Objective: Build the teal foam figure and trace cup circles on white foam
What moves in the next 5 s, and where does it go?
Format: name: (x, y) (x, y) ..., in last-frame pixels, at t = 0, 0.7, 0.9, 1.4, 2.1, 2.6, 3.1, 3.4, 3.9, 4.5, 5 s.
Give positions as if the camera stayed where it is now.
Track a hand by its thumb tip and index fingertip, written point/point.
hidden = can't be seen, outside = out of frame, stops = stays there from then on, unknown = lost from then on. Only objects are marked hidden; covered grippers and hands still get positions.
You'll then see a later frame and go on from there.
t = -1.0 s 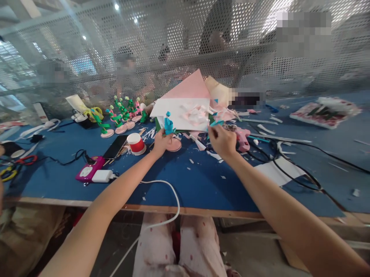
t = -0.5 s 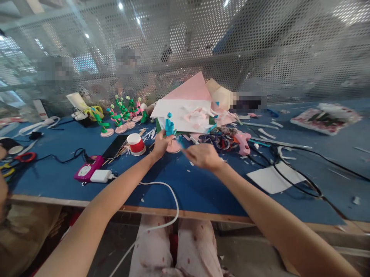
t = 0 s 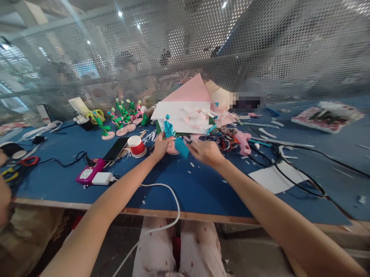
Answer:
teal foam sheet: (182, 148) (174, 158) (204, 135) (175, 156) (178, 147) (179, 150) (204, 132) (197, 138) (184, 145) (206, 131) (173, 156)
right hand: (188, 146)/(193, 150) (184, 151)/(192, 156) (191, 143)/(197, 150) (185, 151)/(192, 155) (187, 148)/(195, 153) (186, 148)/(194, 154) (191, 142)/(198, 148) (191, 142)/(197, 149) (187, 147)/(195, 153) (191, 141)/(198, 148) (183, 154)/(192, 157)

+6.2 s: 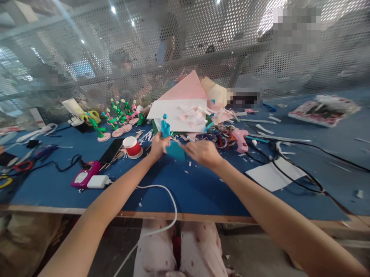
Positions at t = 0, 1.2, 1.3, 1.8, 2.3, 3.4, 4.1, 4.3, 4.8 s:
teal foam sheet: (175, 151) (196, 131) (188, 139) (177, 163) (195, 141) (186, 146) (197, 131) (194, 132) (194, 137)
right hand: (184, 147)/(190, 151) (188, 141)/(195, 148) (186, 145)/(193, 151) (183, 148)/(189, 151) (195, 134)/(200, 142) (182, 155)/(185, 137) (188, 138)/(203, 125) (195, 128)/(197, 133) (195, 137)/(203, 135)

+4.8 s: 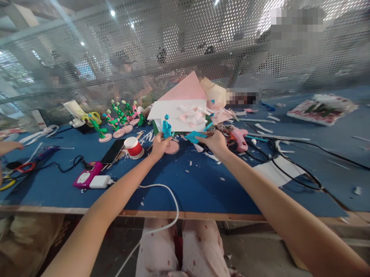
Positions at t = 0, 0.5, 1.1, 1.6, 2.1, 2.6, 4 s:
teal foam sheet: (195, 137) (192, 139) (184, 139) (180, 143) (176, 147) (192, 132) (183, 153)
right hand: (195, 137)/(204, 135) (195, 137)/(201, 143) (186, 143)/(194, 149) (187, 145)/(193, 151) (185, 148)/(191, 152) (189, 142)/(195, 149) (180, 152)/(190, 139)

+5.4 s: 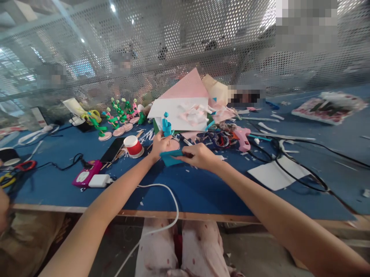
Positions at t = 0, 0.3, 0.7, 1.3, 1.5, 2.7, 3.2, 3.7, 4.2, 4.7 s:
teal foam sheet: (172, 158) (172, 156) (173, 156) (173, 151) (187, 136) (182, 148) (180, 148) (190, 138) (181, 146) (185, 139)
right hand: (180, 149)/(190, 153) (181, 147)/(192, 153) (181, 149)/(191, 153) (181, 147)/(189, 151) (184, 142)/(192, 147) (185, 144)/(193, 150) (184, 144)/(190, 149) (190, 139)/(197, 143) (184, 143)/(197, 150) (188, 136)/(200, 146)

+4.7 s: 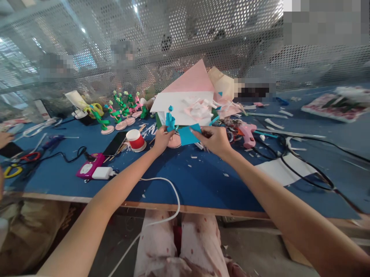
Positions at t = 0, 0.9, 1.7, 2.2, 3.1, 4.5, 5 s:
teal foam sheet: (189, 135) (198, 132) (201, 131) (201, 131) (211, 124) (203, 126) (197, 123)
right hand: (192, 132)/(204, 141) (204, 125)/(207, 128) (195, 132)/(210, 128) (198, 134)/(198, 126) (216, 121)/(217, 127) (214, 118)/(210, 122) (229, 160)/(253, 145)

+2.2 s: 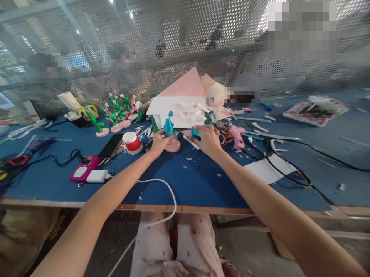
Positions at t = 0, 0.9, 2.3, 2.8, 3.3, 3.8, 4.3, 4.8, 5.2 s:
teal foam sheet: (195, 133) (204, 126) (197, 129) (192, 125) stops
small white foam sheet: (271, 168) (271, 168) (271, 168) (271, 168) (289, 163) (205, 139) (202, 126) (201, 130) (202, 131)
right hand: (192, 136)/(192, 129) (209, 124)/(210, 129) (206, 122)/(203, 125) (221, 160)/(242, 146) (262, 168)/(252, 155) (208, 132)/(209, 129) (209, 128)/(219, 130) (206, 132)/(215, 136) (215, 128)/(221, 132)

